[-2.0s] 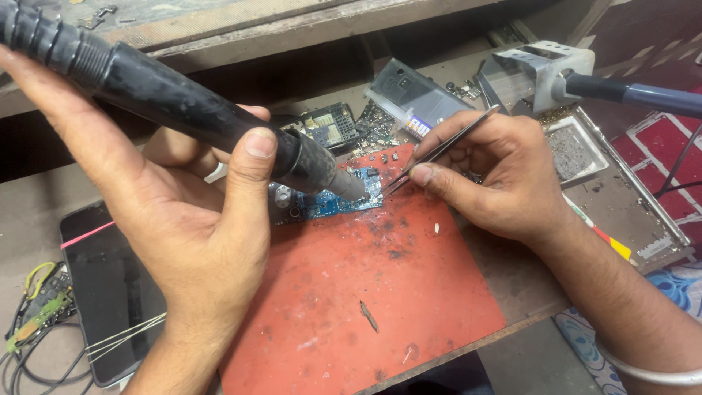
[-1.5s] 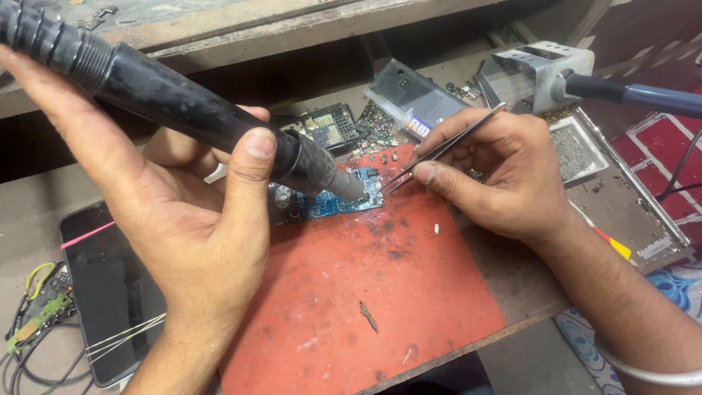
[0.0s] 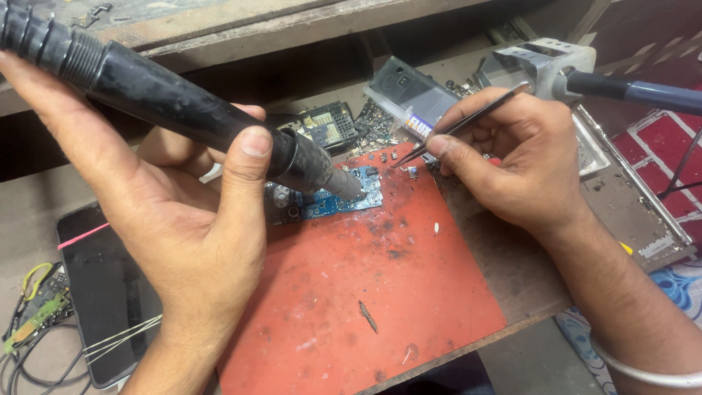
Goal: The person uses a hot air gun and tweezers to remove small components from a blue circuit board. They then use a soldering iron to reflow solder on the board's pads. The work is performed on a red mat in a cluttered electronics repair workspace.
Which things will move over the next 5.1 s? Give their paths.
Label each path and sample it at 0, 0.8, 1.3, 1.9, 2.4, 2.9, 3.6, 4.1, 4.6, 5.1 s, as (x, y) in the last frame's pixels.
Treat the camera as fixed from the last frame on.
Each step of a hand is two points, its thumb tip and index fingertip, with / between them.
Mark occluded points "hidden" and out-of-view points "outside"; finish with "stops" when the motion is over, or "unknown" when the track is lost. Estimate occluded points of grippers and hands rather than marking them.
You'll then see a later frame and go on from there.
metal tweezers: (461, 125) (441, 141) (441, 144) (439, 146) (442, 147) (443, 146) (442, 144) (444, 143) (460, 130) (477, 120)
right hand: (438, 142)/(439, 127) (429, 161)/(428, 143) (426, 169)/(424, 149) (426, 173)/(424, 153) (427, 168)/(425, 150) (429, 167)/(425, 147) (427, 168)/(427, 149) (430, 168)/(432, 150) (439, 149)/(441, 134) (448, 140)/(450, 130)

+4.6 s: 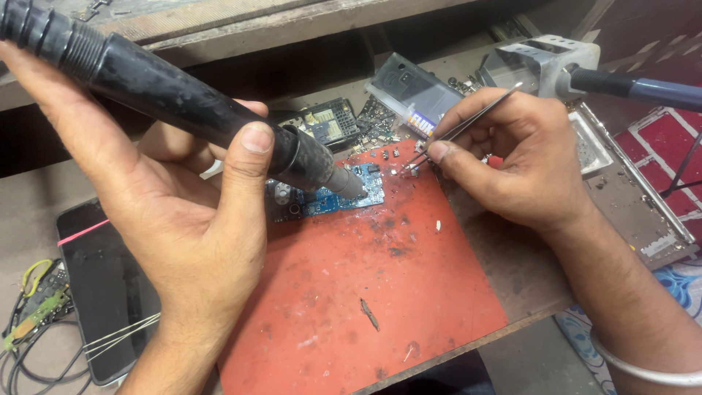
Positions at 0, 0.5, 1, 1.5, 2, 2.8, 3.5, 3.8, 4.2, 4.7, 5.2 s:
black hot air gun: (206, 112) (203, 109) (200, 111) (194, 105) (177, 106) (217, 106) (265, 127) (311, 113) (332, 107) (381, 56) (426, 79)
metal tweezers: (462, 127) (479, 117) (458, 132) (464, 128) (493, 98) (483, 116) (524, 147) stops
blue-handled soldering iron: (645, 90) (645, 90) (645, 90) (645, 90) (645, 90) (645, 90) (645, 90) (645, 85) outside (689, 141) (667, 149)
left hand: (250, 148)/(22, 82) (246, 153)/(19, 86) (248, 143)/(3, 71) (236, 162)/(15, 107) (224, 144)/outside (271, 121)/(23, 77) (282, 138)/(274, 131) (339, 136)/(297, 104) (385, 125)/(211, 56) (419, 105)/(267, 12) (467, 100)/(388, 37)
right hand: (440, 147)/(441, 132) (449, 138)/(451, 127) (439, 154)/(436, 139) (441, 151)/(439, 132) (476, 103)/(471, 84) (462, 116)/(475, 98) (638, 105)/(666, 96) (598, 85)/(610, 61) outside (650, 116)/(632, 116) (625, 119)/(619, 108)

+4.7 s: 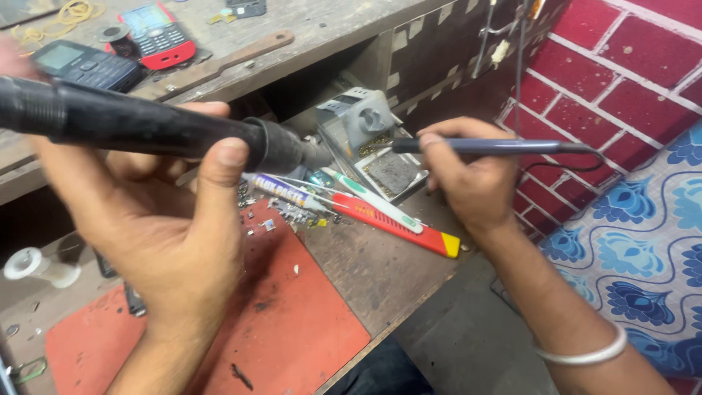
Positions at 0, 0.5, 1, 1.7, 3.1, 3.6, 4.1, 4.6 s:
black hot air gun: (181, 132) (220, 145) (225, 147) stops
blue-handled soldering iron: (472, 146) (460, 154) (451, 151) (456, 156) (463, 152) (458, 156) (457, 153) (462, 150)
left hand: (229, 163)/(52, 115) (265, 154)/(171, 120) (275, 153)/(186, 117) (269, 157)/(176, 110) (272, 155)/(183, 114) (272, 159)/(181, 108) (274, 155)/(187, 117) (275, 152)/(183, 117)
right hand: (427, 137)/(420, 138) (410, 142)/(407, 134) (403, 138)/(402, 128) (408, 142)/(403, 138) (413, 140)/(403, 137) (408, 140)/(406, 139) (408, 147)/(401, 138) (412, 137)/(405, 137)

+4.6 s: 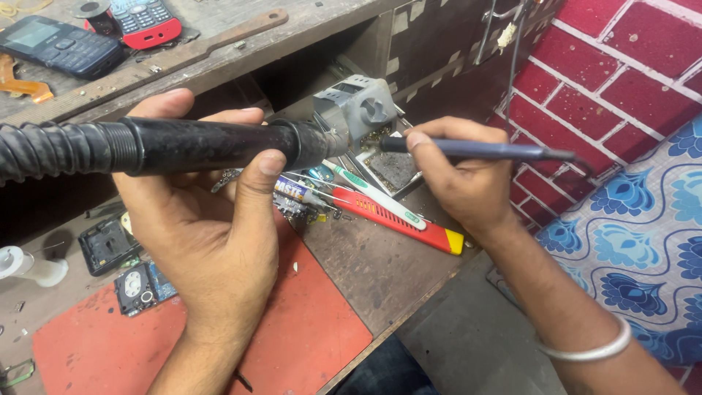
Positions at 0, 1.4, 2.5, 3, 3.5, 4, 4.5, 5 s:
black hot air gun: (224, 145) (230, 142) (231, 142) (150, 117) outside outside outside outside
blue-handled soldering iron: (463, 148) (463, 152) (468, 145) (493, 133) (393, 174) (353, 203) (346, 204) (345, 210)
left hand: (276, 149)/(179, 111) (277, 152)/(188, 102) (276, 152)/(187, 102) (217, 127)/(88, 85) (66, 222)/outside (42, 240)/outside (35, 241)/outside (43, 244)/outside
right hand: (414, 135)/(406, 135) (415, 134)/(410, 133) (424, 132)/(416, 137) (476, 114)/(453, 126) (332, 184)/(325, 173) (289, 227)/(284, 209) (285, 235)/(282, 219) (285, 237)/(279, 221)

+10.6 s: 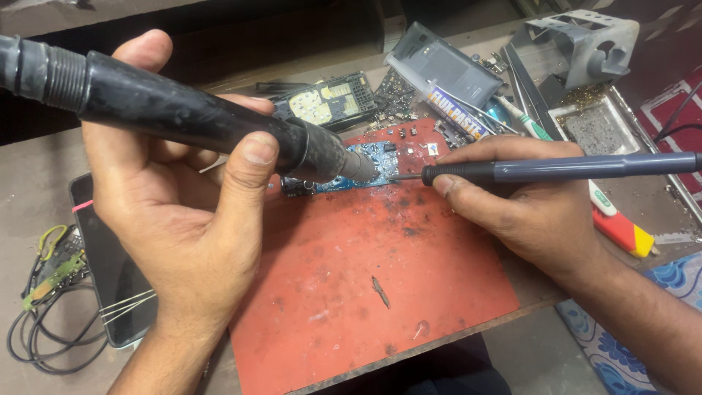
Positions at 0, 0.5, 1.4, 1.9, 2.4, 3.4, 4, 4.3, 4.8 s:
black hot air gun: (212, 122) (215, 123) (216, 125) (216, 124) (214, 126) (211, 126) (214, 125) (211, 126) (241, 129)
left hand: (266, 140)/(158, 61) (269, 136)/(161, 64) (269, 137)/(163, 66) (270, 130)/(159, 59) (269, 136)/(157, 63) (266, 134)/(155, 67) (266, 135)/(159, 68) (267, 133)/(155, 65) (292, 146)/(186, 74)
right hand: (446, 183)/(443, 165) (447, 182)/(445, 164) (449, 183)/(444, 164) (449, 183)/(446, 160) (447, 185)/(444, 162) (448, 182)/(443, 161) (443, 187)/(440, 165) (454, 175)/(449, 156) (455, 170)/(453, 158)

